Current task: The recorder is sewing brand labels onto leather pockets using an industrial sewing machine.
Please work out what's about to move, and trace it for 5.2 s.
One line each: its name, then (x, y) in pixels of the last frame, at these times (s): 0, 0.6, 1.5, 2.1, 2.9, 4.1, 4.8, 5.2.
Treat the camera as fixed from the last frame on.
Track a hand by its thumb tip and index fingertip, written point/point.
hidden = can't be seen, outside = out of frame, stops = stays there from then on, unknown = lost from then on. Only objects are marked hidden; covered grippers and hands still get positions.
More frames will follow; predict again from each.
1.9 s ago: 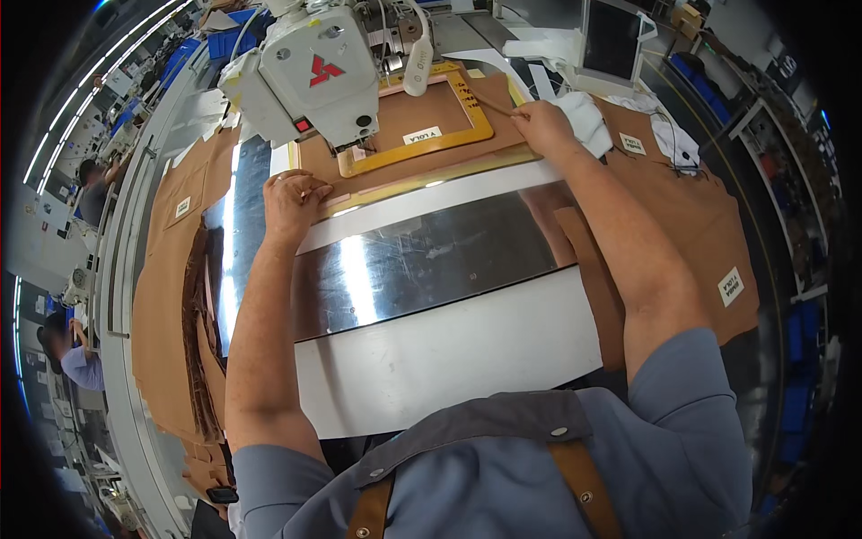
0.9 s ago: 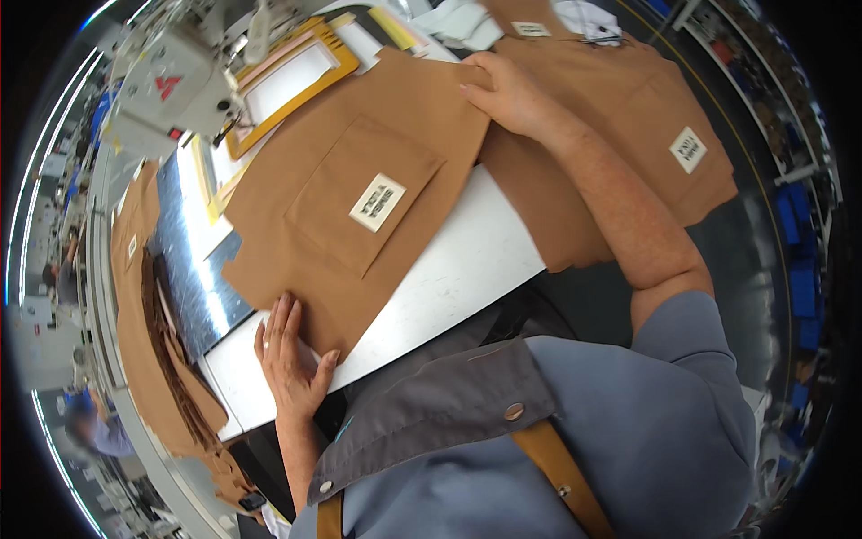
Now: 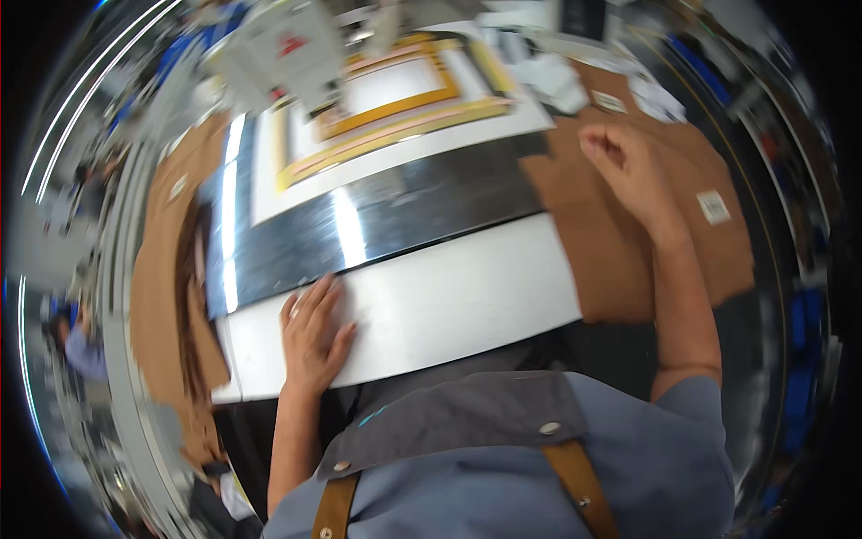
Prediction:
plain brown panel: hidden (150, 286) (149, 289) (150, 276) (155, 275) (290, 281) (289, 281) (259, 268)
left hand: (351, 324)/(339, 286) (166, 297)/(163, 295) (161, 295)/(162, 298) (175, 264)/(172, 265) (172, 276)/(172, 277) (299, 335)/(248, 307) (233, 276)/(226, 264) (234, 249)/(219, 217)
right hand: (591, 145)/(589, 136) (417, 203)/(408, 185) (417, 203)/(406, 186) (421, 186)/(414, 164) (445, 180)/(427, 169) (329, 186)/(328, 167) (541, 74)/(545, 67) (543, 71)/(546, 70)

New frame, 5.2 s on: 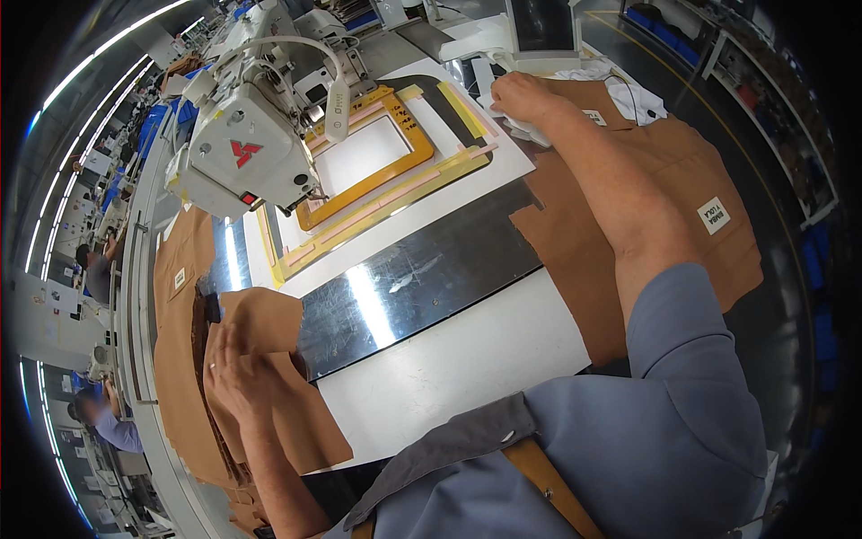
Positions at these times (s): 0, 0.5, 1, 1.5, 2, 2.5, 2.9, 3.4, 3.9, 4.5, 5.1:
plain brown panel: (273, 371) (254, 359) (254, 359) (254, 359) (254, 359) (254, 359) (254, 359) (254, 359) (254, 359) (254, 359) (248, 389)
translucent white strip: (485, 84) (485, 83) (390, 213) (378, 205) (387, 209) (387, 195) (388, 194) (386, 194) (366, 205) (364, 186) (374, 193)
left hand: (247, 352)/(224, 328) (330, 327)/(321, 302) (376, 248)/(371, 237) (340, 237)/(328, 226) (387, 271)/(345, 230) (383, 247)/(342, 212) (380, 243)/(343, 211) (382, 242)/(341, 215) (357, 248)/(329, 216) (349, 234)/(324, 205) (321, 368)/(273, 343)
right hand: (501, 101)/(504, 99) (501, 105)/(504, 103) (407, 207)/(418, 198) (436, 230)/(421, 193) (434, 252)/(422, 201) (426, 227)/(424, 171) (423, 229)/(424, 169) (411, 225)/(419, 166) (396, 233)/(397, 170) (388, 214)/(412, 161) (433, 171)/(446, 145)

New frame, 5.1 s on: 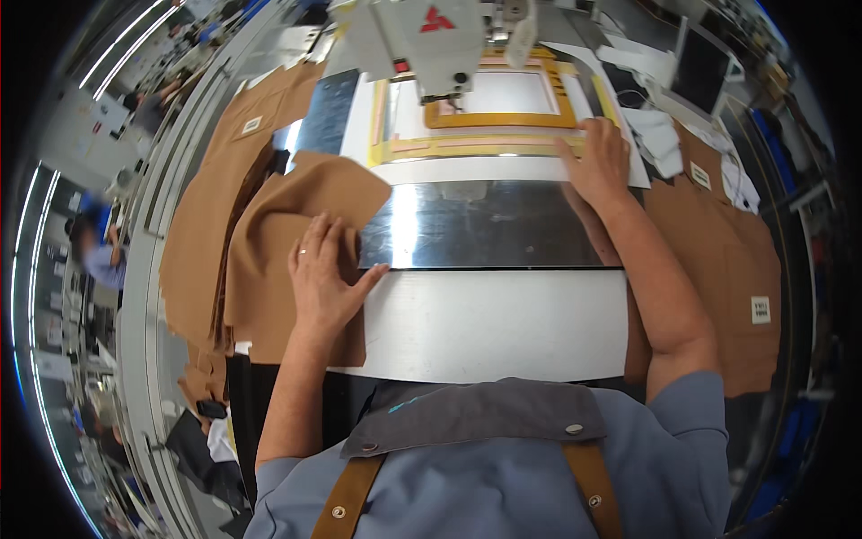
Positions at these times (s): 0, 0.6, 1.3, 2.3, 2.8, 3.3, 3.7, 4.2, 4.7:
plain brown panel: (299, 249) (378, 275) (479, 257) (504, 207) (507, 111) (502, 96) (497, 98) (496, 104) (493, 104)
left hand: (372, 266)/(336, 221) (444, 336)/(455, 317) (356, 202)/(342, 194) (408, 126)/(407, 118) (400, 94)/(401, 83) (404, 139)/(404, 122) (417, 165)/(392, 135) (389, 149)/(393, 142) (387, 163)/(385, 140)
right hand: (560, 142)/(581, 127) (454, 183)/(472, 156) (553, 179)/(566, 176) (568, 116)/(573, 111) (548, 45)/(552, 41) (589, 125)/(593, 106) (596, 154)/(601, 127) unknown

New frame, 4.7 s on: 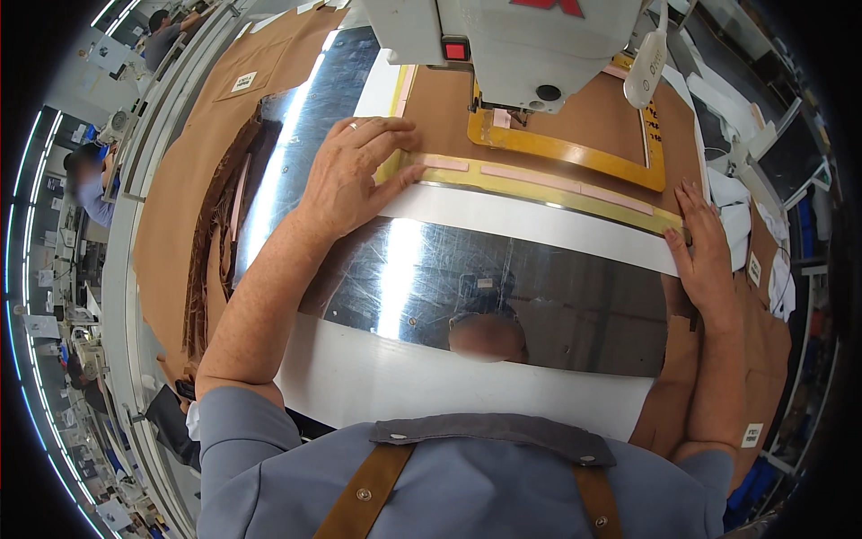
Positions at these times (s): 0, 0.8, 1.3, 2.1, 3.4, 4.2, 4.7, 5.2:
plain brown panel: (572, 121) (586, 122) (610, 131) (601, 121) (642, 113) stops
brown pocket piece with brand label: (760, 259) (760, 259) (760, 259) (760, 259) (756, 245) (628, 299) (618, 289) (605, 136)
left hand: (411, 169)/(414, 136) (424, 193)/(409, 122) (421, 199)/(416, 139) (413, 193)/(416, 140) (386, 172)/(384, 156) (540, 309)/(571, 285) (530, 307)/(549, 301) (521, 166)/(543, 152)

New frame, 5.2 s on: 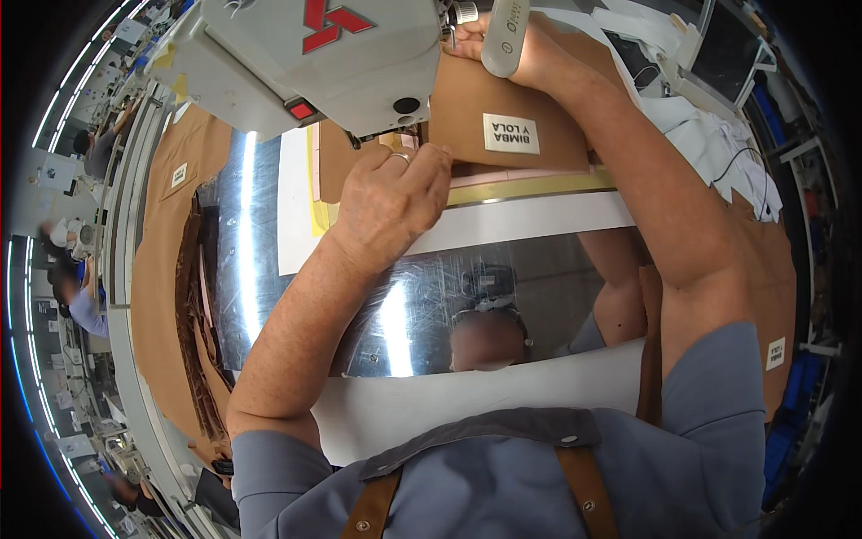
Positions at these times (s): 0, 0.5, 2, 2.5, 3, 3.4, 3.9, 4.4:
brown pocket piece with brand label: (509, 110) (485, 102) (470, 102) (461, 106) (458, 118) (461, 114) stops
left hand: (428, 177)/(445, 154) (423, 170)/(418, 154) (407, 188)/(404, 154) (373, 118)/(380, 99) (379, 128)/(381, 112) (397, 205)/(398, 160) (453, 195)/(419, 149) (458, 192)/(429, 144)
right hand: (469, 57)/(475, 50) (423, 63)/(424, 58) (415, 63)/(409, 55) (412, 57)/(409, 53) (411, 92)/(400, 78) (422, 107)/(422, 78) (430, 107)/(418, 81) (425, 113)/(422, 70)

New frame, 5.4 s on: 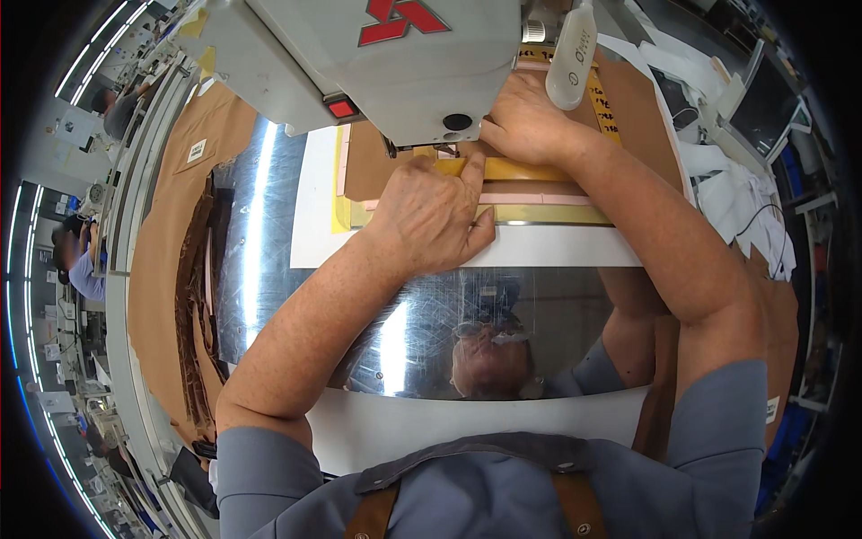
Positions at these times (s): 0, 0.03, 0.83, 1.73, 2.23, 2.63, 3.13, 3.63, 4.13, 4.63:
brown pocket piece with brand label: (512, 128) (513, 126) (519, 159) (526, 205) (536, 206) (541, 204) (553, 214) stops
thin sewing thread: hidden hidden hidden hidden hidden hidden (467, 110) (469, 119) (458, 225) (554, 354)
left hand: (482, 212)/(470, 157) (482, 211)/(470, 157) (470, 253)/(457, 202) (353, 126)/(301, 100) (327, 120)/(309, 87) outside (443, 281)/(445, 285) (431, 224)/(445, 195) (439, 217)/(427, 217) (518, 433)/(501, 432)
right hand: (466, 122)/(465, 79) (466, 121)/(465, 78) (484, 133)/(478, 110) (486, 188)/(477, 149) (475, 190)/(471, 153) (469, 186)/(468, 154) (477, 111)/(476, 88) (480, 113)/(475, 107) (487, 236)/(480, 249) (572, 97)/(502, 111)

